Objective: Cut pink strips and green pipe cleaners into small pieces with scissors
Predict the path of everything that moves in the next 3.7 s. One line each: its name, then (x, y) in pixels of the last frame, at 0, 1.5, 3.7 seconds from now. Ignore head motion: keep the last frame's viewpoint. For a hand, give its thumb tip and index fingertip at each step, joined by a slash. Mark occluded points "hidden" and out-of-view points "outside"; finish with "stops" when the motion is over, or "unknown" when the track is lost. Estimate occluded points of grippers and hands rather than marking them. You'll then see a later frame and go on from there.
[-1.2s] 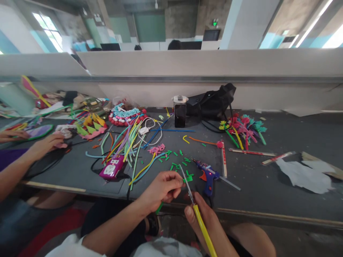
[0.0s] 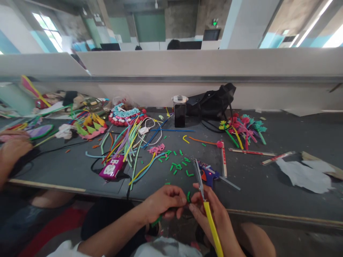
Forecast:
yellow-handled scissors: (206, 206) (197, 214) (214, 206)
bunch of green pipe cleaners: (159, 218) (159, 208) hidden
left hand: (188, 198)/(185, 204) (185, 184)/(181, 190) (194, 203)/(195, 209)
right hand: (191, 203)/(193, 187) (184, 214)/(182, 205) (198, 201)/(200, 187)

